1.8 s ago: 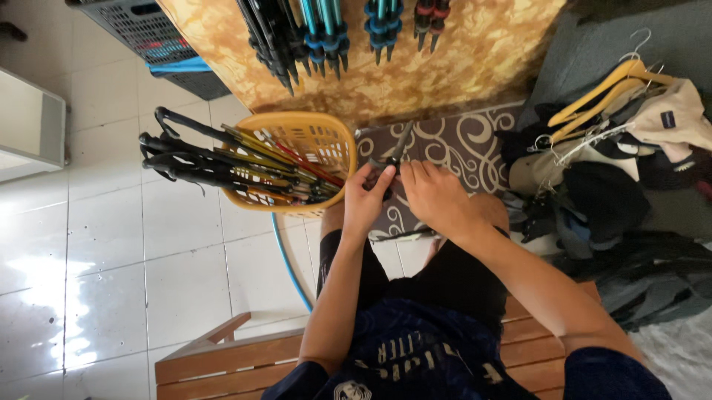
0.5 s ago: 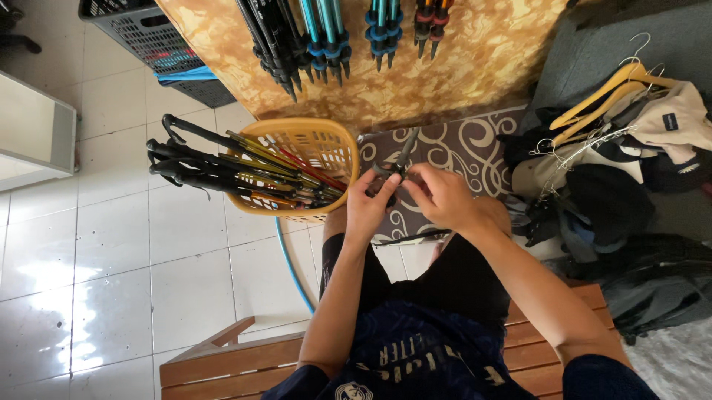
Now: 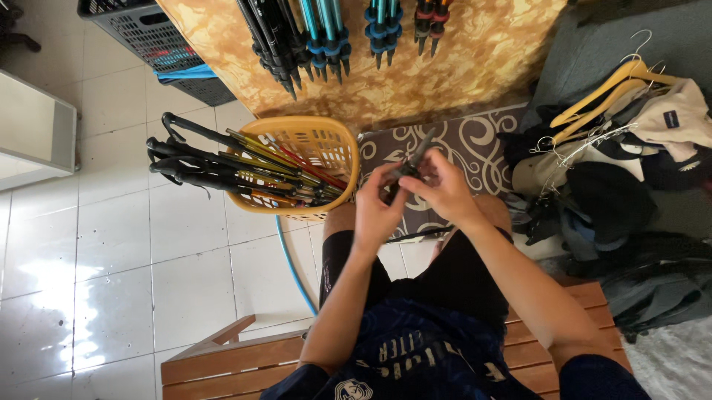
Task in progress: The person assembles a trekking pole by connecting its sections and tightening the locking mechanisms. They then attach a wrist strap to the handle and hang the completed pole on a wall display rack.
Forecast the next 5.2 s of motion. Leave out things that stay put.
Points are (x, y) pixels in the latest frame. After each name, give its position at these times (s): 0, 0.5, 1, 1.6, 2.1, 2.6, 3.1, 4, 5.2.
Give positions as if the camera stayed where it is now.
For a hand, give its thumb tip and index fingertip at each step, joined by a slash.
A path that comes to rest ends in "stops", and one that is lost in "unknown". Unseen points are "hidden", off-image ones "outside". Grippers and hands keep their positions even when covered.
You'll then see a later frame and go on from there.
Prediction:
black trekking pole with wrist strap: (394, 189) (402, 201) (383, 182) (394, 182) (397, 186) stops
left hand: (408, 185)/(404, 164) (425, 209)/(406, 181) (392, 182)/(390, 164) (403, 183)/(399, 166) (404, 182)/(399, 165) (403, 183)/(398, 160) (405, 185)/(399, 161) (398, 178)/(396, 157) (396, 176)/(390, 151)
right hand: (398, 183)/(410, 167) (394, 175)/(406, 170) (405, 176)/(408, 167) (411, 177)/(415, 186) (416, 181)/(417, 177) (411, 179)/(415, 176) (410, 183)/(417, 176) (410, 184)/(416, 179) (413, 179)/(415, 178)

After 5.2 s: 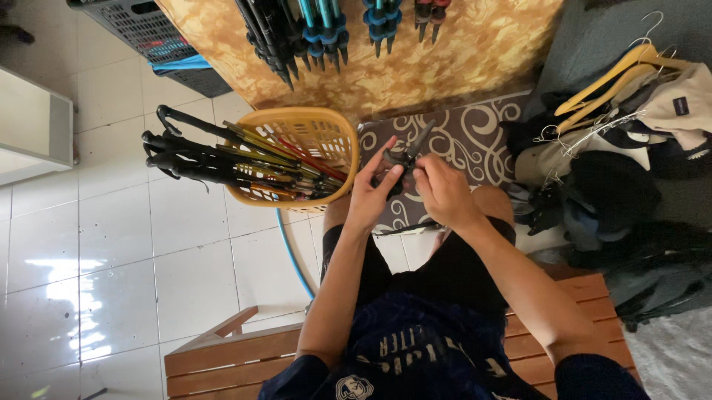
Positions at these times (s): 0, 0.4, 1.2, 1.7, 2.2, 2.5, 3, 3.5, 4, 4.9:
black trekking pole with wrist strap: (397, 182) (397, 181) (397, 180) (401, 186) (399, 194) (404, 192) (383, 182) (397, 170) stops
left hand: (397, 167)/(391, 141) (396, 167)/(389, 140) (396, 169)/(388, 139) (395, 168)/(399, 141) (408, 185)/(408, 177) (417, 183)/(411, 167) (395, 173)/(395, 175) (401, 146)/(412, 138) (403, 155)/(414, 155) (402, 158)/(411, 151)
right hand: (415, 170)/(416, 168) (416, 169)/(416, 171) (415, 170)/(410, 186) (403, 172)/(413, 158) (395, 168)/(408, 162) (401, 157)/(411, 153) (417, 134)/(414, 130) (415, 146)/(422, 130) (417, 154)/(420, 149) (418, 154)/(420, 155)

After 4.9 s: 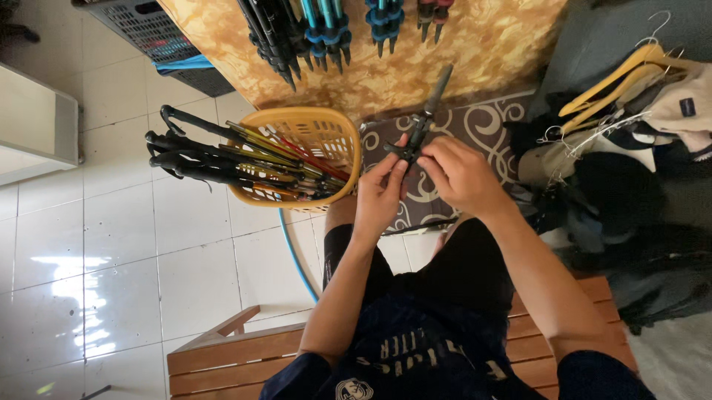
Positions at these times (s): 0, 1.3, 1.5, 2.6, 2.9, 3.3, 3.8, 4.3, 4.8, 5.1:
black trekking pole with wrist strap: (398, 171) (404, 185) (403, 190) (380, 228) (361, 217) (314, 158) (352, 87) (373, 85) (377, 81) (380, 78)
left hand: (404, 159)/(412, 152) (422, 173)/(418, 169) (422, 175)/(418, 169) (425, 181)/(419, 181) (412, 165)/(407, 154) (396, 169)/(401, 153) (397, 164)/(388, 140) (390, 157)/(395, 141) (396, 137)/(387, 117) (394, 130)/(392, 110)
right hand: (419, 156)/(421, 157) (423, 164)/(431, 162) (420, 173)/(429, 159) (411, 164)/(417, 160) (413, 144)/(448, 132) (402, 156)/(396, 144) (400, 151)/(396, 148) (404, 146)/(395, 152) (401, 181)/(405, 154) (405, 179)/(408, 151)

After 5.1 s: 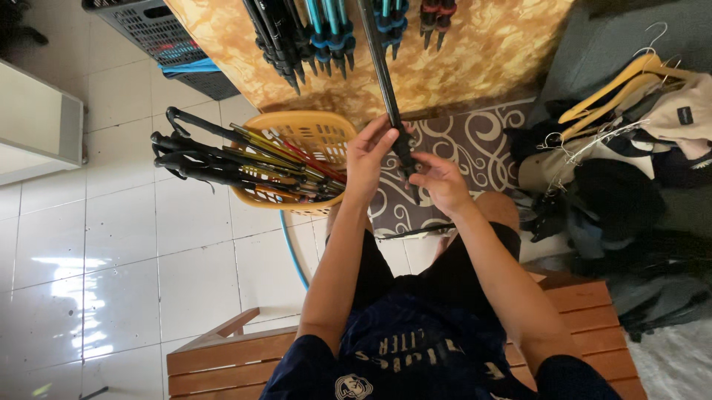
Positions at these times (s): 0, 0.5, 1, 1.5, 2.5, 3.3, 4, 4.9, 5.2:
black trekking pole with wrist strap: (384, 80) (391, 79) (395, 115) (391, 164) (393, 160) (404, 173) (398, 180) (416, 180) (412, 180)
left hand: (397, 131)/(395, 112) (396, 138)/(391, 118) (404, 174)/(391, 155) (390, 151)/(386, 132) (404, 148)/(402, 134) (400, 136)/(400, 132) (406, 134)/(407, 138) (408, 157)/(405, 162) (414, 158)/(412, 160)
right hand: (407, 180)/(410, 153) (407, 188)/(404, 164) (388, 158)/(390, 133) (386, 180)/(386, 165) (393, 132)/(390, 125) (388, 128)/(391, 124) (410, 129)/(406, 122) (440, 131)/(441, 128) (425, 153)/(430, 149)

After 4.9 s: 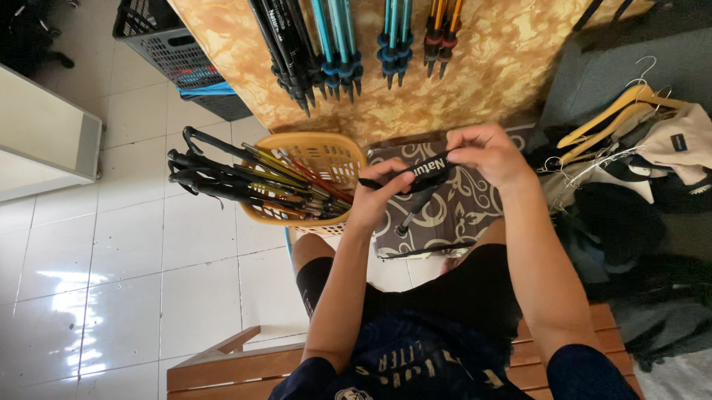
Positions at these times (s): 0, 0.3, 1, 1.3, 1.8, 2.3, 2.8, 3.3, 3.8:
black trekking pole with wrist strap: (421, 200) (417, 199) (411, 209) (400, 204) (362, 195) (327, 198) (304, 196) (267, 138) (187, 24)
left hand: (413, 178)/(411, 183) (419, 179)/(417, 181) (396, 178)/(394, 183) (390, 176)/(386, 174) (359, 162)/(343, 145) (303, 120)/(293, 108) (254, 83)/(234, 59) outside outside
right hand: (444, 155)/(445, 152) (429, 175)/(434, 171) (416, 176)/(419, 171) (401, 168)/(403, 161) (347, 146)/(346, 141) (302, 129)/(294, 111) (254, 87)/(246, 69) outside outside

